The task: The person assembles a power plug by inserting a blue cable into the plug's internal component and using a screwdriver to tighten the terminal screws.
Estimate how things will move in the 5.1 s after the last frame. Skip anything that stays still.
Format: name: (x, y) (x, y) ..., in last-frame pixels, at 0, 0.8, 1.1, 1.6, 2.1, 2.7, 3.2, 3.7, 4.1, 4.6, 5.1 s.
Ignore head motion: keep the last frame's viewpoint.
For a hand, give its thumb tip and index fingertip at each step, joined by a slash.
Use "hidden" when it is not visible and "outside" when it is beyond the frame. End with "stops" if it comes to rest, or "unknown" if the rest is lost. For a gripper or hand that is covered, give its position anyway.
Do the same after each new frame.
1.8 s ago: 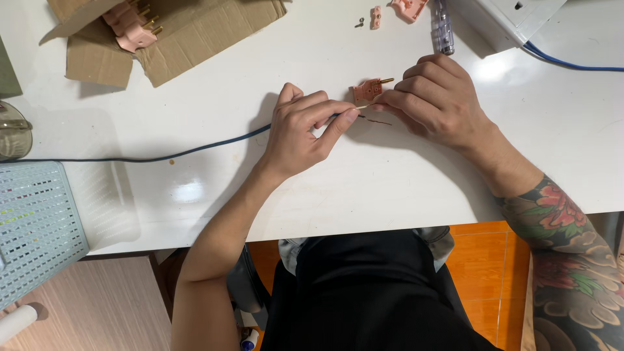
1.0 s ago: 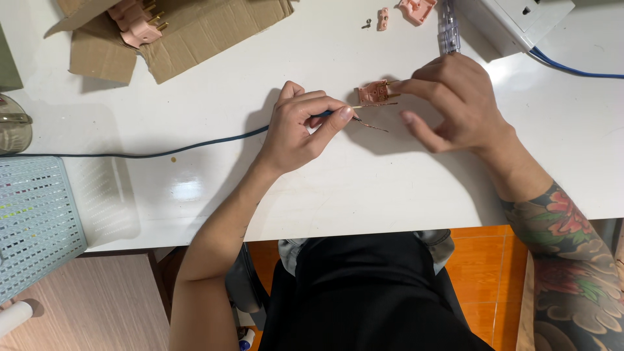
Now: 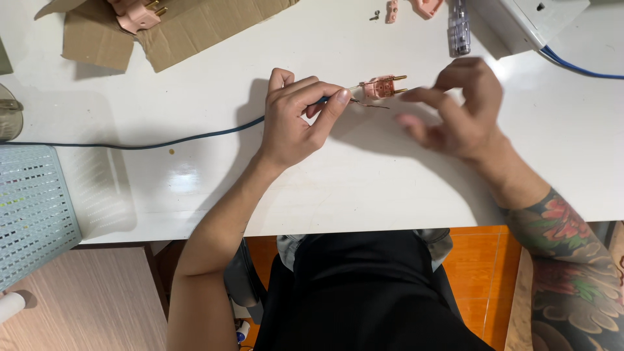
blue cable: (175, 141) (180, 142) (178, 144) (180, 140) (184, 137) stops
brass plug pin: (397, 78) (397, 78) (397, 78) (397, 78) (397, 78) (397, 78) (395, 78) (391, 83) (387, 85) (382, 86) (378, 91)
left hand: (344, 93)/(341, 110) (349, 94)/(351, 102) (339, 89)/(342, 100) (341, 90)/(344, 101) (345, 99)/(355, 107) (351, 104)/(349, 117) (380, 114)/(353, 112) (364, 93)/(365, 98) (369, 95)/(375, 86) (371, 93)/(350, 110) (373, 95)/(343, 111)
right hand: (399, 119)/(412, 89) (377, 100)/(380, 95) (394, 98)/(393, 114) (378, 101)/(384, 93) (383, 96)/(387, 70) (402, 87)/(405, 79) (393, 74)/(395, 64) (394, 77)/(398, 75) (403, 72)/(395, 74) (392, 81)/(391, 81) (388, 89)/(386, 86)

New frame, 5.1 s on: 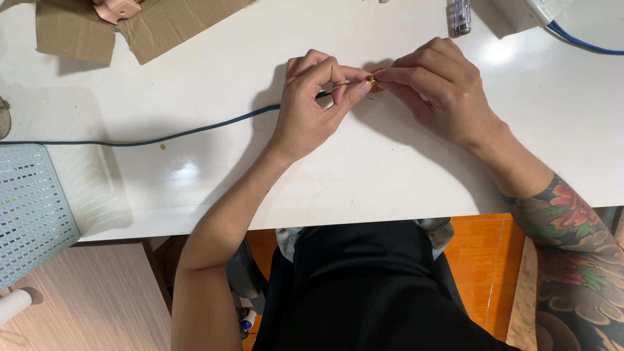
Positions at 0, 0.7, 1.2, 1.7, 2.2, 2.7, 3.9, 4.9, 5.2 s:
brass plug pin: (373, 79) (373, 83) (378, 84) (392, 73) (392, 73) (377, 86) (374, 84) stops
left hand: (366, 84)/(335, 102) (367, 91)/(331, 103) (361, 92)/(333, 103) (356, 86)/(341, 104) (356, 85)/(341, 105) (361, 90)/(351, 103) (362, 92)/(360, 91) (366, 92)/(366, 83) (369, 93)/(364, 84)
right hand: (383, 77)/(381, 74) (382, 77)/(374, 67) (385, 75)/(381, 73) (394, 71)/(394, 63) (396, 67)/(395, 63) (377, 80)/(376, 71) (382, 77)/(373, 71) (381, 80)/(377, 78) (378, 78)/(376, 76)

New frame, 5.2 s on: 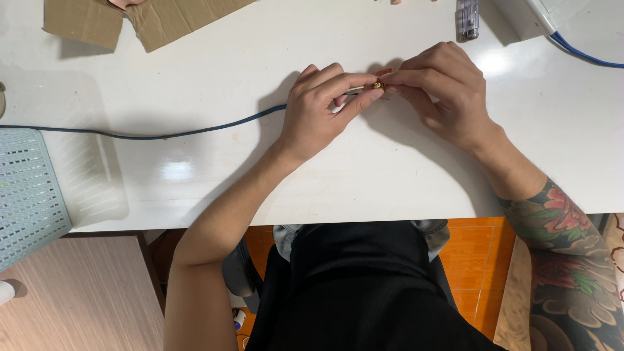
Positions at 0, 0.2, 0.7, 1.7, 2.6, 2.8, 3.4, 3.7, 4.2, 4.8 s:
left hand: (377, 92)/(373, 83) (373, 90)/(373, 84) (367, 91)/(373, 89) (376, 95)/(375, 89) (367, 91)/(370, 94) (366, 92)/(370, 93) (369, 94)/(368, 98) (370, 95)/(367, 96) (368, 97)/(371, 98) (376, 96)/(376, 90)
right hand: (388, 78)/(386, 75) (387, 83)/(384, 75) (376, 90)/(387, 82) (385, 88)/(391, 80) (384, 82)/(383, 82) (374, 96)/(383, 77) (374, 91)/(383, 79) (382, 89)/(382, 84) (383, 91)/(390, 81) (388, 84)/(389, 82)

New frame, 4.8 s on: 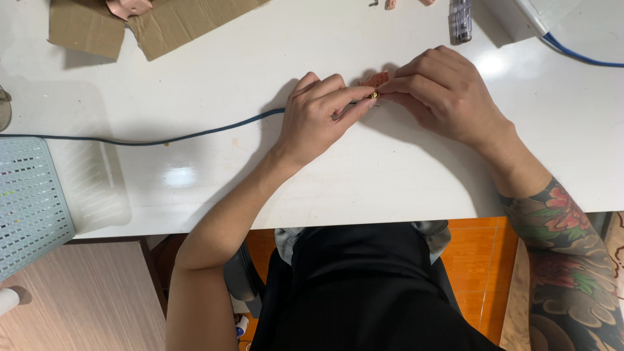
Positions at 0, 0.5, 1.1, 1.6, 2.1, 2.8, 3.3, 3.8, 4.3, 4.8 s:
left hand: (372, 99)/(372, 93) (372, 97)/(371, 91) (363, 98)/(364, 100) (361, 98)/(362, 108) (356, 97)/(363, 106) (367, 95)/(354, 113) (362, 95)/(364, 101) (342, 91)/(349, 110) (345, 91)/(343, 117) (361, 90)/(356, 107)
right hand: (384, 87)/(385, 85) (385, 92)/(383, 86) (378, 101)/(377, 92) (375, 88)/(383, 87) (394, 84)/(373, 87) (397, 83)/(382, 89) (397, 77)/(375, 84) (394, 84)/(369, 89) (390, 78)/(375, 86) (380, 80)/(375, 83)

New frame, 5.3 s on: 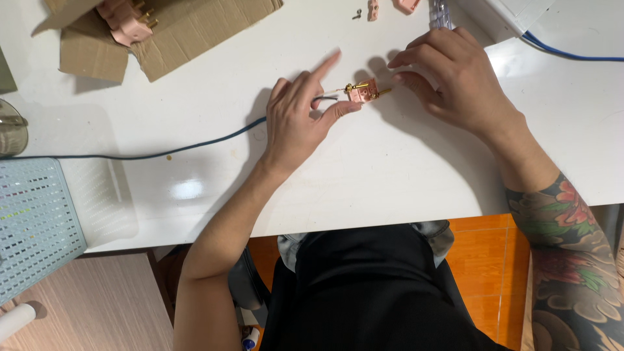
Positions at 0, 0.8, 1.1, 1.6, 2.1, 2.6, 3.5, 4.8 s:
blue cable: (178, 149) (177, 153) (175, 151) (174, 151) (174, 151) (175, 150) (171, 148) (162, 163)
brass plug pin: (356, 86) (355, 83) (358, 88) (351, 94) (352, 96) (352, 98) (349, 93) (333, 54)
clear-handled screwdriver: (440, 17) (439, 15) outside (385, 69) (386, 79) (367, 82) (375, 85) (459, 33)
left hand: (360, 108)/(337, 57) (348, 90)/(346, 80) (350, 91)/(352, 82) (352, 94)/(349, 86) (351, 97)/(348, 90) (350, 99)/(350, 92) (347, 93)/(344, 89) (322, 78)/(321, 74)
right hand: (397, 69)/(396, 65) (442, 26)/(458, 26) outside/(539, 5) (392, 73)/(438, 36) (386, 89)/(429, 48) (382, 78)/(384, 58) (372, 86)/(399, 61) (458, 31)/(467, 32)

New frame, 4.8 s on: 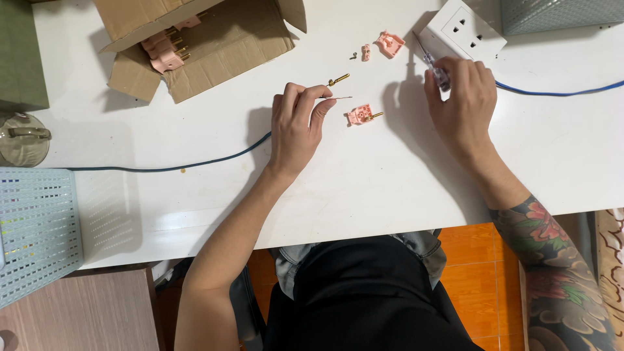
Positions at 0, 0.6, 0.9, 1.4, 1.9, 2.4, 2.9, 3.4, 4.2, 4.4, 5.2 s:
blue cable: (187, 166) (193, 157) (199, 147) (201, 147) (204, 147) (205, 146) (209, 144) (206, 144) (206, 146) stops
brass plug pin: (338, 80) (332, 56) (345, 76) (356, 86) (351, 87) (352, 90) (358, 90) (353, 90) (358, 90) stops
brass plug pin: (373, 117) (372, 116) (370, 117) (367, 107) (363, 107) (361, 105) (366, 105) (367, 105) (362, 106) stops
left hand: (329, 98)/(328, 96) (321, 66)/(317, 73) (329, 79)/(326, 84) (359, 103)/(353, 90) (360, 106)/(353, 95) (360, 104)/(356, 101) (359, 106)/(362, 98) (350, 100)/(352, 103) (355, 104)/(356, 93) stops
right hand: (432, 68)/(439, 69) (379, 116)/(371, 105) (376, 117)/(372, 111) (379, 106)/(369, 97) (367, 105)/(362, 99) (368, 106)/(363, 99) (370, 104)/(368, 99) (378, 103)/(369, 94) (372, 103)/(366, 96) (367, 109)/(363, 99) (376, 104)/(361, 97)

